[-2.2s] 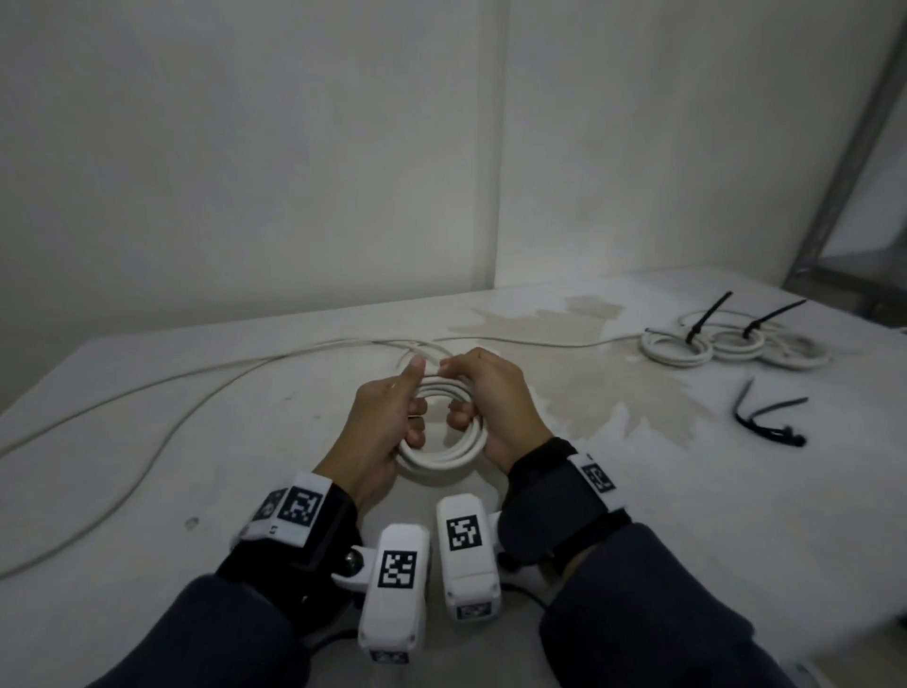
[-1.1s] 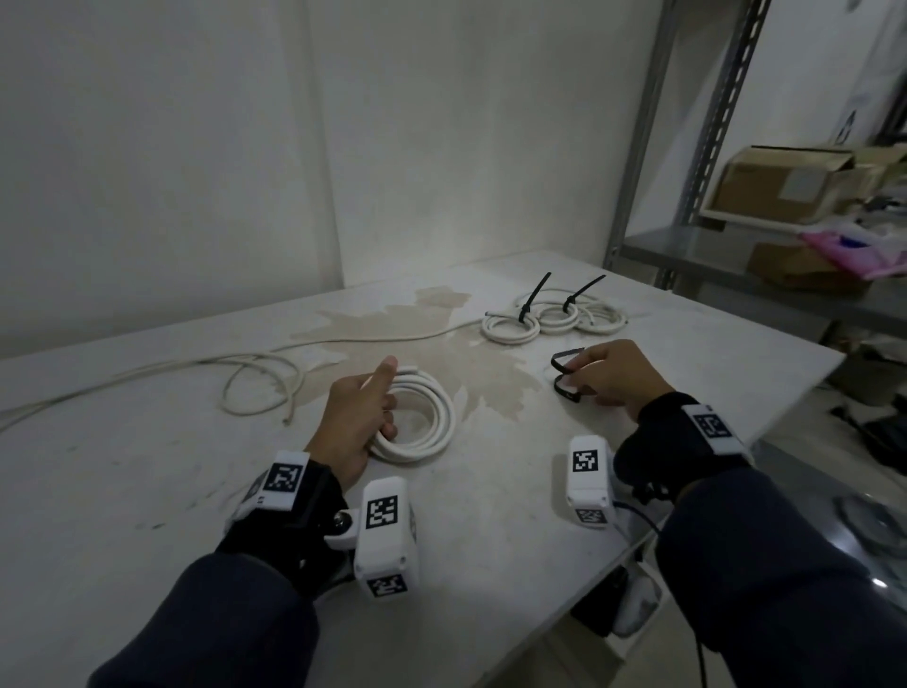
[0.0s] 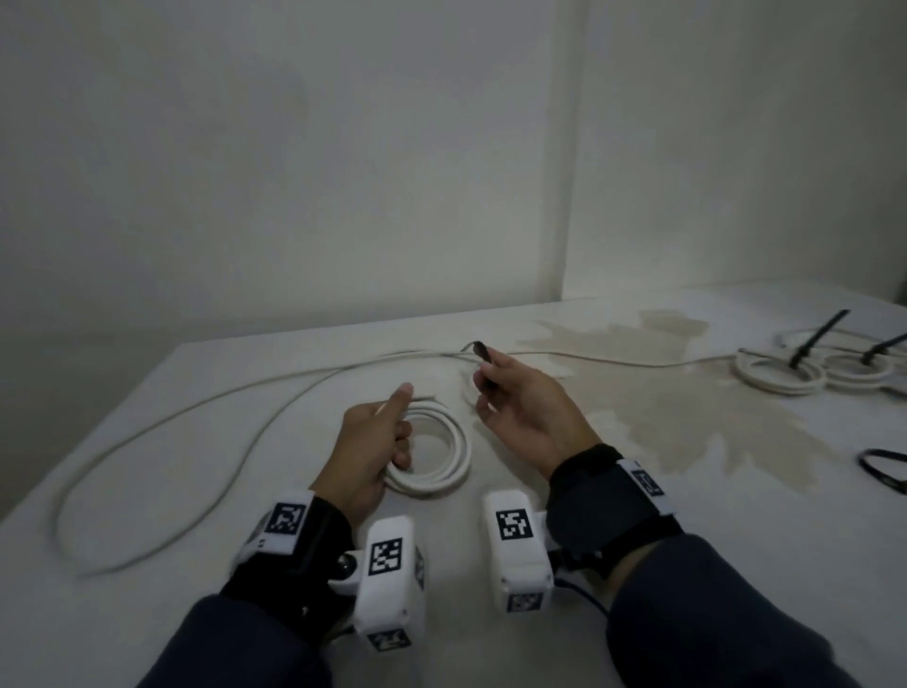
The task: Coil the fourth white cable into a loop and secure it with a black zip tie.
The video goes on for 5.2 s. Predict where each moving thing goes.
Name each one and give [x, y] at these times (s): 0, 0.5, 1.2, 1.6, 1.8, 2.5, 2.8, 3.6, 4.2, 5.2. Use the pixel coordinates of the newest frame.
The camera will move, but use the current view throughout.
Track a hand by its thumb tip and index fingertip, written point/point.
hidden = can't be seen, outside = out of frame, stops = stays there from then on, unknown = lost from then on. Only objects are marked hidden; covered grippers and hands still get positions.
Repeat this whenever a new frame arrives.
coiled white cable: [428, 447] [430, 448] [438, 451] [450, 457] [451, 459] [457, 459] [454, 454] stops
black zip tie: [480, 353] [458, 396] [443, 396] [448, 382] [447, 382] [452, 403] [447, 410] [439, 405] [432, 423] [438, 426]
left hand: [409, 386]/[399, 411] [413, 381]/[409, 407] [423, 382]/[416, 409] [434, 385]/[426, 414] [436, 385]/[428, 413] [440, 388]/[457, 399] [434, 387]/[447, 377] [432, 383]/[450, 376] [430, 380]/[444, 373] [439, 381]/[453, 374]
right hand: [478, 371]/[475, 349] [471, 378]/[474, 371] [452, 387]/[458, 365] [450, 413]/[463, 404] [449, 415]/[459, 406] [449, 427]/[441, 408] [446, 422]/[446, 408] [459, 369]/[448, 371] [455, 398]/[447, 366] [452, 411]/[440, 375]

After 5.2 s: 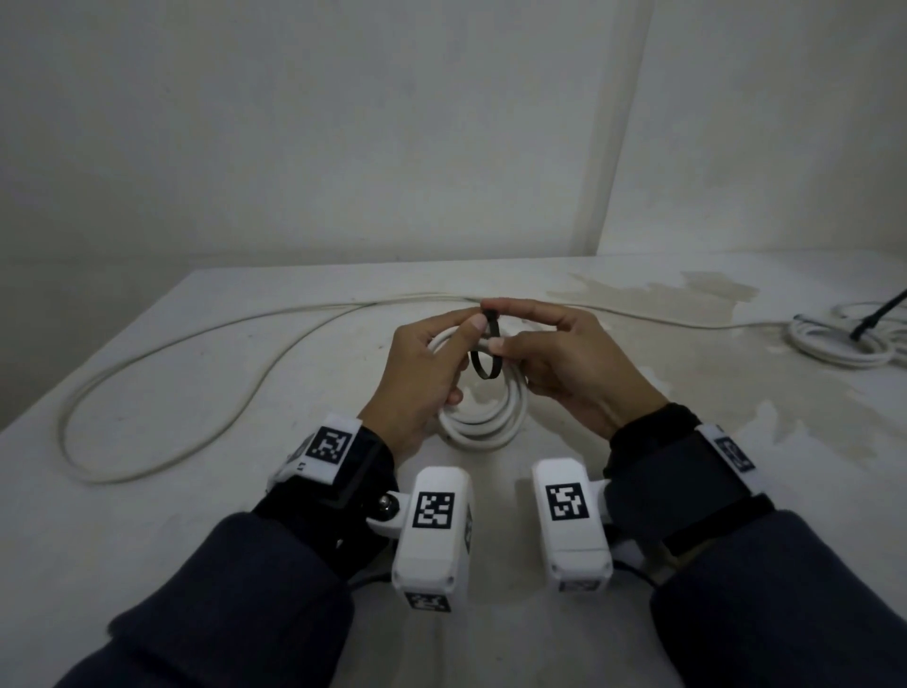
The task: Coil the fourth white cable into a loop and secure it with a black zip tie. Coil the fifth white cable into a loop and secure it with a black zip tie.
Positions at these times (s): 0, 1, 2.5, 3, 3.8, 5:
coiled white cable: [480, 397] [489, 402] [506, 404] [509, 404] [746, 357] [814, 299]
black zip tie: [488, 348] [491, 344] [508, 345] [519, 323] [741, 299] [845, 267]
long white cable: [333, 309] [333, 309] [333, 309] [333, 309] [333, 309] [570, 280]
left hand: [475, 316]/[489, 310] [480, 315]/[503, 316] [499, 324]/[515, 353] [505, 325]/[521, 348] [755, 281]/[760, 313] [574, 277]/[580, 289]
right hand: [488, 348]/[478, 308] [489, 332]/[489, 306] [518, 309]/[519, 323] [521, 323]/[531, 310] [772, 322]/[759, 343] [818, 300]/[813, 308]

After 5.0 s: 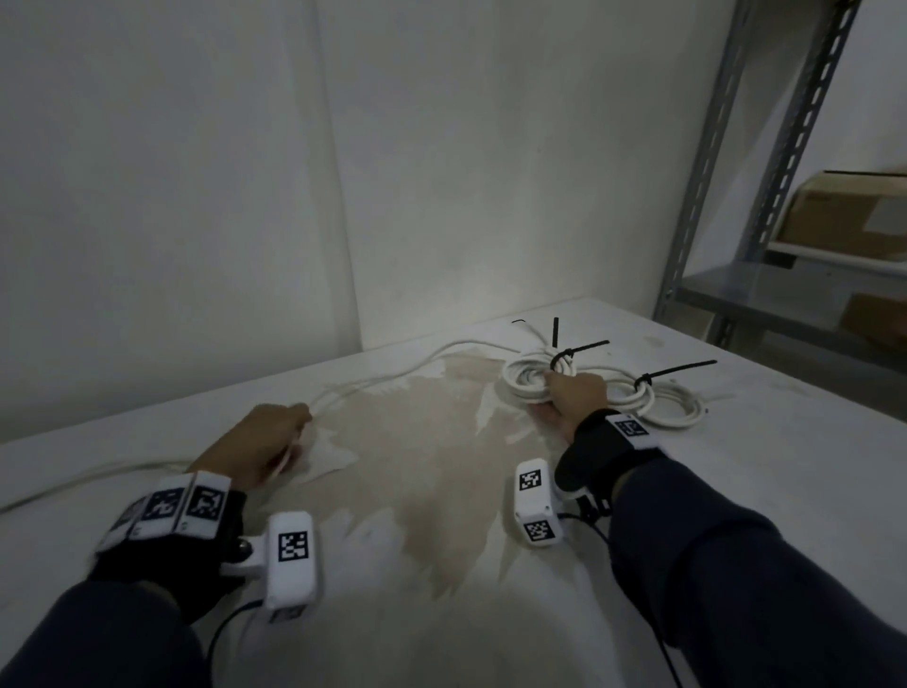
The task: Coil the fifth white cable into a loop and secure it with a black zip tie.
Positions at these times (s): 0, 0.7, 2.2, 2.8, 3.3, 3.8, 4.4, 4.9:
long white cable: [300, 414] [236, 382] outside outside outside outside outside outside
left hand: [304, 410]/[307, 427] [227, 399]/[270, 367] outside outside outside [11, 643]/[58, 581] [3, 661]/[55, 609] outside
right hand: [538, 377]/[537, 384] [531, 350]/[560, 356] [369, 478]/[349, 481] [220, 510]/[216, 520] [202, 512]/[221, 507] [7, 658]/[30, 623] outside/[27, 587] outside

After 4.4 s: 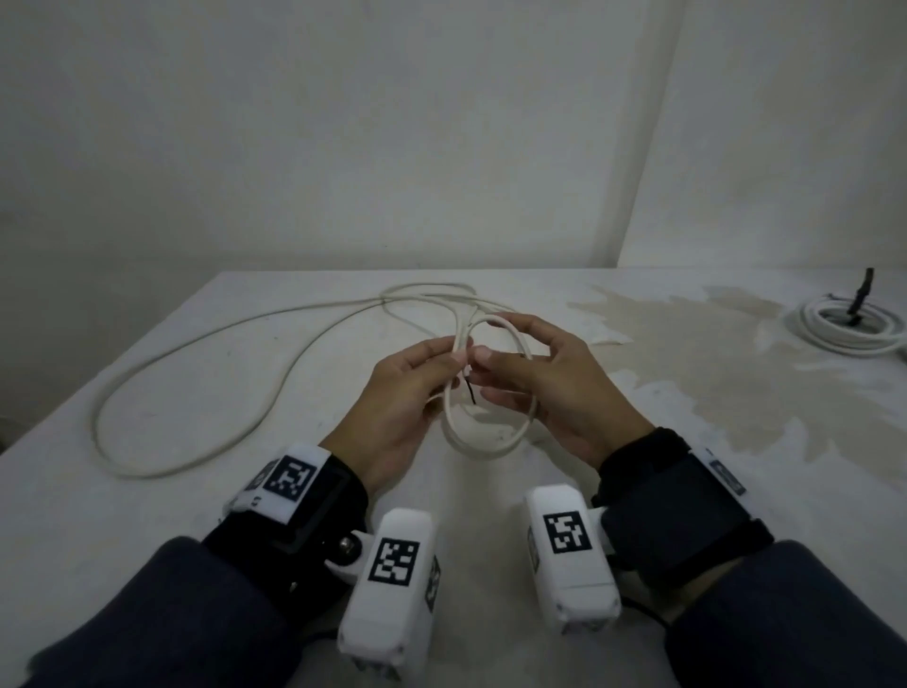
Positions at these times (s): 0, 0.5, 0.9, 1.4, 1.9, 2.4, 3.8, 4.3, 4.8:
long white cable: [461, 366] [450, 373] [452, 363] [470, 343] [461, 355] [474, 378] [464, 349] [481, 340] [490, 355]
left hand: [465, 357]/[480, 343] [447, 335]/[460, 322] [437, 339]/[448, 332] [470, 347]/[486, 332] [443, 343]/[435, 323] [472, 328]/[501, 354] [446, 299]/[465, 313] [456, 368]/[460, 363] [457, 323]/[470, 292]
right hand: [477, 350]/[481, 318] [459, 421]/[445, 354] [466, 412]/[461, 336] [522, 305]/[510, 313] [509, 313]/[501, 342] [480, 330]/[481, 370] [481, 306]/[466, 331] [528, 292]/[500, 308] [515, 314]/[483, 333]

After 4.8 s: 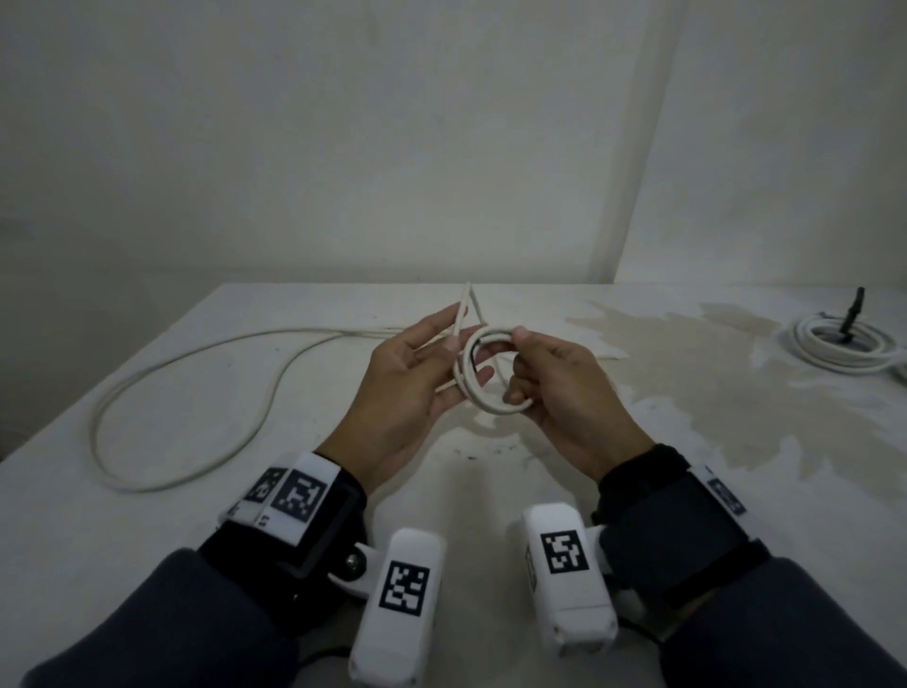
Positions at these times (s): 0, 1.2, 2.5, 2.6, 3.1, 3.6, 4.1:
long white cable: [489, 369] [539, 336] [550, 370] [552, 371] [565, 349] [596, 350] [591, 361]
left hand: [457, 338]/[471, 307] [533, 288]/[558, 292] [520, 382]/[502, 355] [521, 380]/[502, 361] [512, 300]/[509, 305] [626, 357]/[565, 374] [545, 372]/[539, 379]
right hand: [515, 329]/[483, 348] [546, 332]/[557, 336] [723, 306]/[702, 322] [733, 309]/[708, 323] [742, 308]/[723, 317] [764, 310]/[735, 318] [770, 324]/[747, 333]

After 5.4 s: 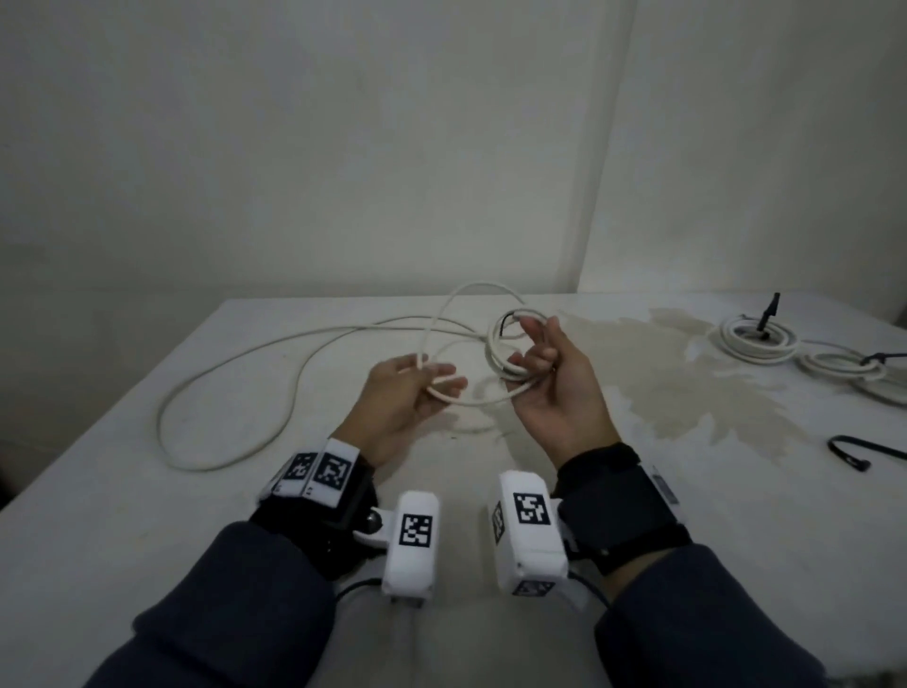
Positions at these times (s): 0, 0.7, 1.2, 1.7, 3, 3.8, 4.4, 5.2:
long white cable: [496, 349] [426, 400] [440, 404] [429, 404] [447, 368] [473, 342] [494, 341] [482, 361]
left hand: [438, 367]/[445, 365] [418, 352]/[435, 341] [430, 364]/[456, 358] [417, 368]/[439, 365] [421, 303]/[447, 321] [432, 329]/[457, 358] [463, 342]/[462, 332] [449, 343]/[468, 336]
right hand: [545, 317]/[521, 322] [419, 363]/[422, 395] [427, 364]/[450, 365] [432, 382]/[442, 379] [463, 338]/[461, 339] [504, 308]/[496, 328] [535, 308]/[530, 325] [504, 327]/[514, 354]

